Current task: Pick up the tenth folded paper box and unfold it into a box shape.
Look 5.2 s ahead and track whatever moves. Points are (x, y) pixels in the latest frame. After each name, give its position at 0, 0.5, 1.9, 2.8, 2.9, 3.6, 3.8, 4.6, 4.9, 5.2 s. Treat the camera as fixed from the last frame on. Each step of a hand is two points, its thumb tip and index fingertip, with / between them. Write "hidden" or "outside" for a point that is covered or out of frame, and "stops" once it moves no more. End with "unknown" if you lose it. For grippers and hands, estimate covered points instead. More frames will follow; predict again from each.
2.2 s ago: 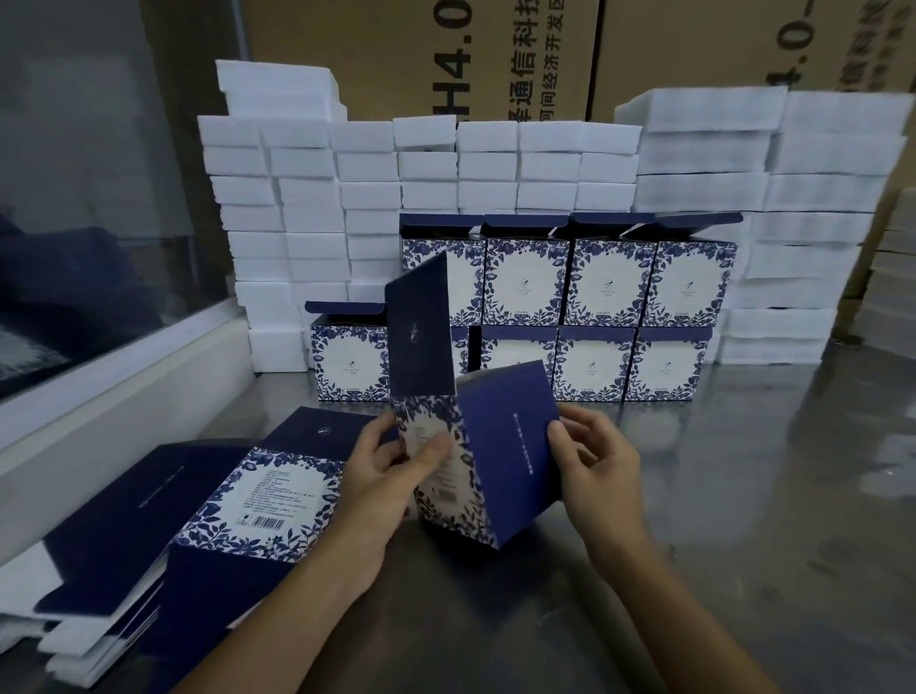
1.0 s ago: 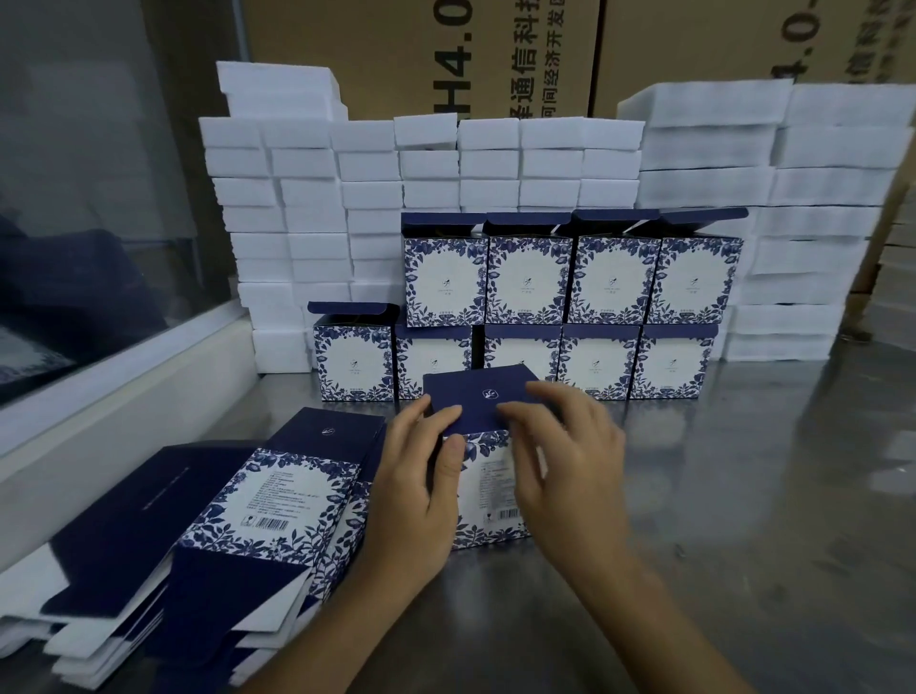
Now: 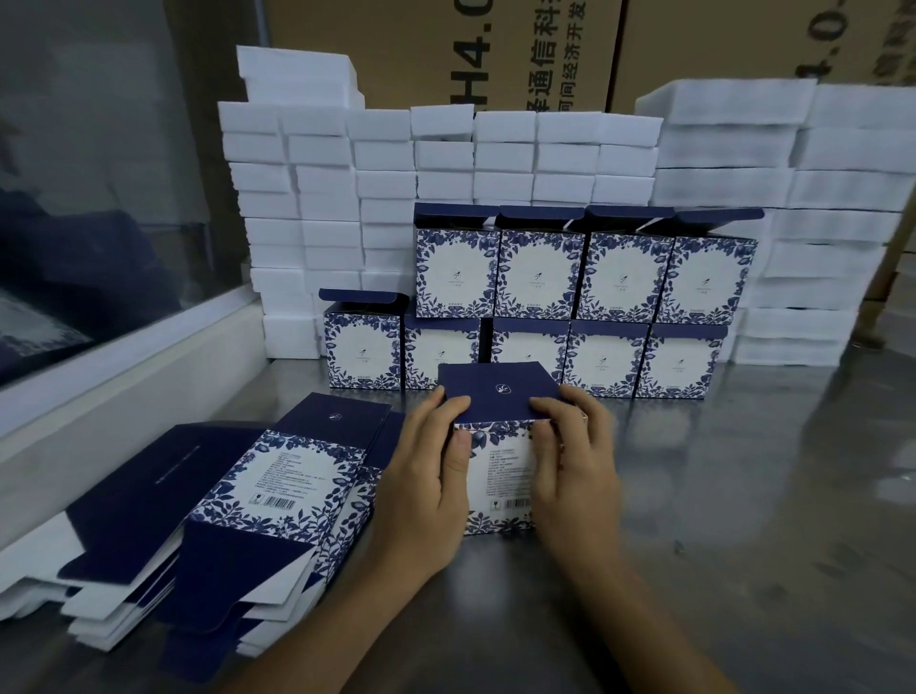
navy floral paper box: (499, 451) (516, 457) (494, 451) (504, 452) (507, 450) (479, 408) (457, 363) (368, 267) (381, 273) (373, 266)
left hand: (460, 427)/(467, 395) (453, 430)/(467, 399) (489, 436)/(496, 397) (466, 428)/(474, 404) (465, 430)/(475, 405) (540, 449)/(452, 377) (512, 415)/(433, 338) (398, 254)/(344, 219) (388, 300)/(356, 224) (412, 385)/(404, 365)
right hand: (546, 421)/(535, 405) (599, 410)/(584, 391) (497, 433)/(502, 419) (537, 421)/(533, 406) (548, 424)/(537, 407) (551, 420)/(526, 401) (528, 420)/(522, 377) (522, 457)/(515, 460) stops

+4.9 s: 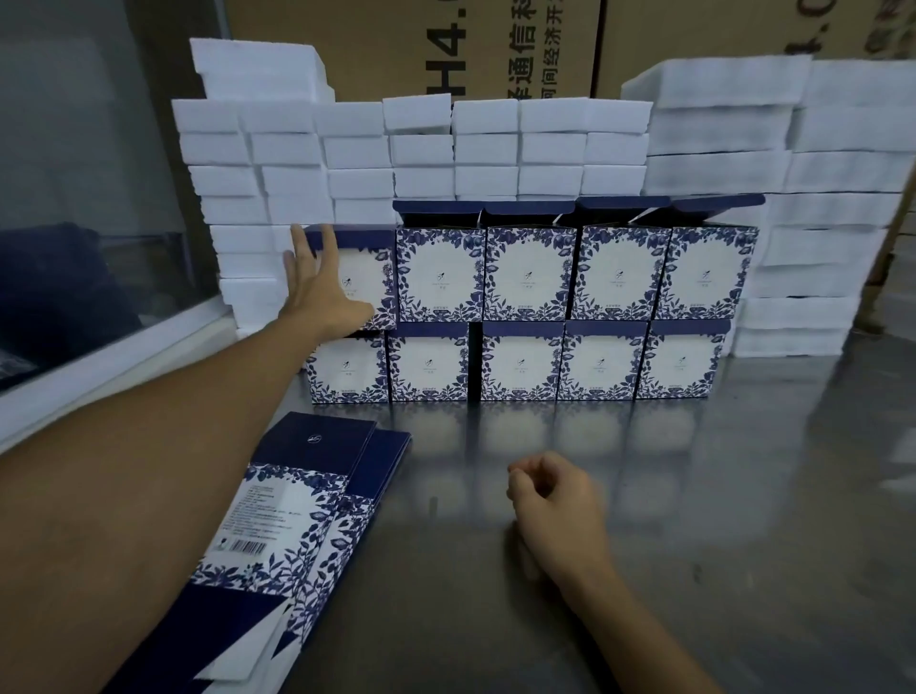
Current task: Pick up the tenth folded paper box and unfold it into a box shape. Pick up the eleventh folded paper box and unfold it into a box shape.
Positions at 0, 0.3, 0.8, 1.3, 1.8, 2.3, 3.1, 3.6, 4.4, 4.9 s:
navy floral paper box: (236, 527) (236, 527) (186, 559) (182, 566) (194, 545) (436, 459) (532, 490) (536, 451) (571, 494) (522, 524)
left hand: (366, 309)/(326, 227) (396, 400)/(386, 378) (381, 501)/(308, 441) (344, 496)/(308, 470) (327, 464)/(320, 419) (482, 443)/(488, 388) (403, 417)/(388, 368) (390, 384)/(408, 385) (352, 364)/(450, 404) unknown
right hand: (516, 478)/(510, 486) (516, 479)/(507, 486) (534, 471)/(524, 474) (531, 478)/(522, 483) (528, 476)/(519, 480) (448, 532)/(434, 497) (603, 440)/(604, 395) (641, 411)/(614, 389) (700, 405)/(607, 429) (521, 435)/(513, 385)

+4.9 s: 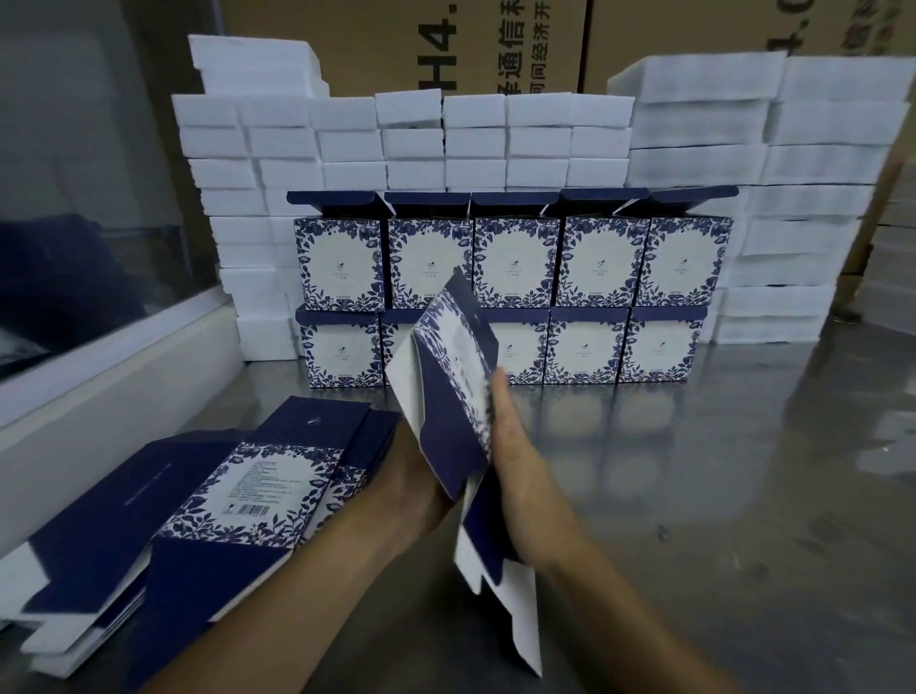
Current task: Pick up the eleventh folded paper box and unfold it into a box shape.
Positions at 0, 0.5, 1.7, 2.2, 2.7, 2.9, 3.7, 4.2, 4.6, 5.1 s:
navy floral paper box: (461, 429) (494, 436) (532, 422) (491, 423) (492, 415) (498, 406) (463, 398) (466, 404) (467, 404) (479, 408)
right hand: (496, 403)/(494, 363) (549, 386)/(552, 352) (590, 416)/(633, 400) (574, 479)/(526, 430) (533, 443)/(529, 470) (545, 425)/(536, 443) (468, 459)/(489, 502) (490, 436)/(503, 490) (523, 419)/(524, 479) (547, 424)/(567, 404)

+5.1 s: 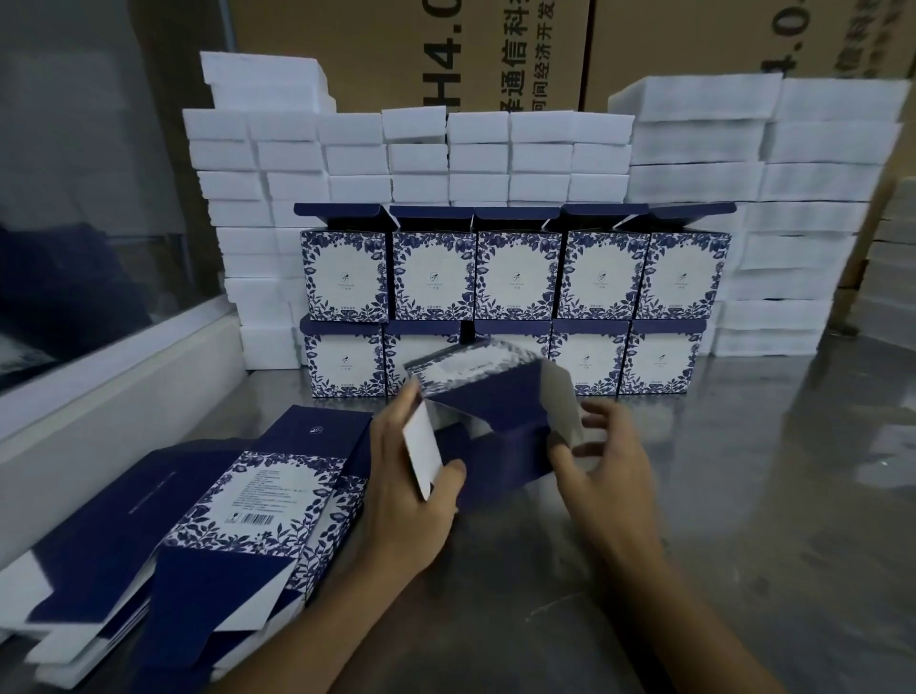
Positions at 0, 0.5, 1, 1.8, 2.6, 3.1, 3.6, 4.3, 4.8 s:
navy floral paper box: (484, 419) (480, 425) (490, 436) (492, 431) (481, 443) (484, 446) (498, 445) (510, 441) (486, 435)
left hand: (458, 458)/(423, 379) (452, 436)/(434, 405) (460, 440)/(444, 403) (456, 437)/(443, 400) (434, 425)/(425, 408) (426, 427)/(421, 452) (453, 449)/(440, 468) (482, 471)/(464, 485) (454, 442)/(452, 406)
right hand: (550, 436)/(571, 416) (526, 426)/(533, 405) (551, 425)/(555, 444) (516, 474)/(537, 401) (522, 418)/(528, 438) (520, 421)/(529, 442) (545, 409)/(547, 434) (593, 433)/(555, 407) (502, 436)/(494, 420)

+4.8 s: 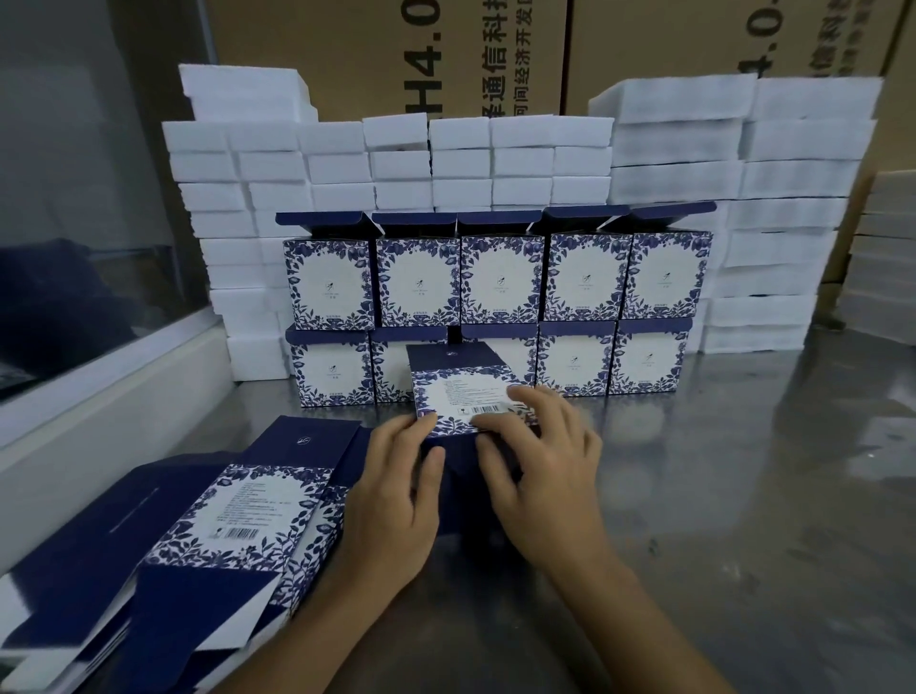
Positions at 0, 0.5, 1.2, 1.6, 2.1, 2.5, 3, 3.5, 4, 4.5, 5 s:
navy floral paper box: (469, 441) (474, 440) (474, 443) (471, 445) (490, 402) (469, 428) (488, 448) (483, 443) (480, 443) (466, 433) (482, 449)
left hand: (436, 449)/(435, 413) (436, 443)/(435, 415) (459, 459)/(429, 411) (457, 475)/(411, 423) (433, 450)/(437, 419) (474, 467)/(406, 402) (487, 496)/(450, 447) (501, 515)/(436, 447) (503, 515)/(431, 445) (506, 501)/(419, 439) (483, 484)/(415, 401)
right hand: (485, 441)/(477, 426) (482, 439)/(479, 425) (520, 427)/(522, 419) (480, 476)/(520, 418) (522, 428)/(537, 439) (530, 448)/(529, 439) (562, 408)/(505, 422) (556, 419)/(535, 467) (543, 413)/(542, 459) (502, 425)/(514, 482) (534, 413)/(516, 416)

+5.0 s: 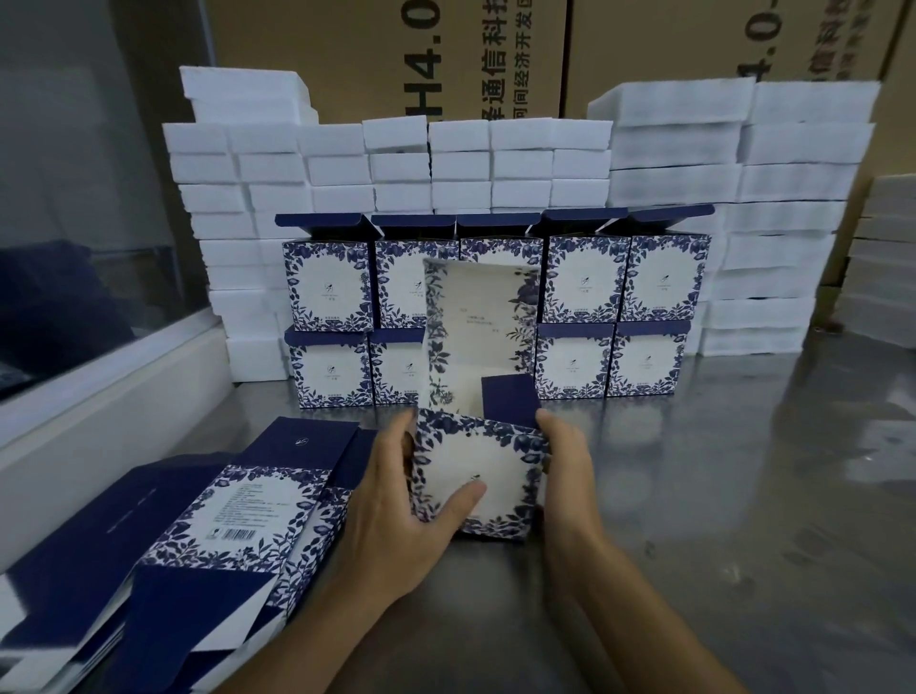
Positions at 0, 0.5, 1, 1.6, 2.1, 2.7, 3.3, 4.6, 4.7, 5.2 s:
navy floral paper box: (479, 451) (501, 436) (501, 460) (490, 437) (466, 441) (472, 435) (482, 421) (456, 457) (462, 457) (471, 459)
left hand: (480, 486)/(413, 403) (468, 486)/(415, 399) (413, 431)/(381, 380) (427, 405)/(397, 365) (397, 422)/(410, 457) (426, 447)/(409, 498) (440, 442)/(445, 493) (453, 445)/(397, 399) (457, 450)/(405, 396) (443, 455)/(405, 395)
right hand: (531, 415)/(514, 418) (556, 397)/(540, 391) (587, 377)/(546, 416) (577, 392)/(549, 413) (515, 417)/(517, 393) (502, 421)/(522, 381) (531, 405)/(543, 383) (527, 425)/(547, 400) (531, 427)/(539, 404) (522, 406)/(533, 381)

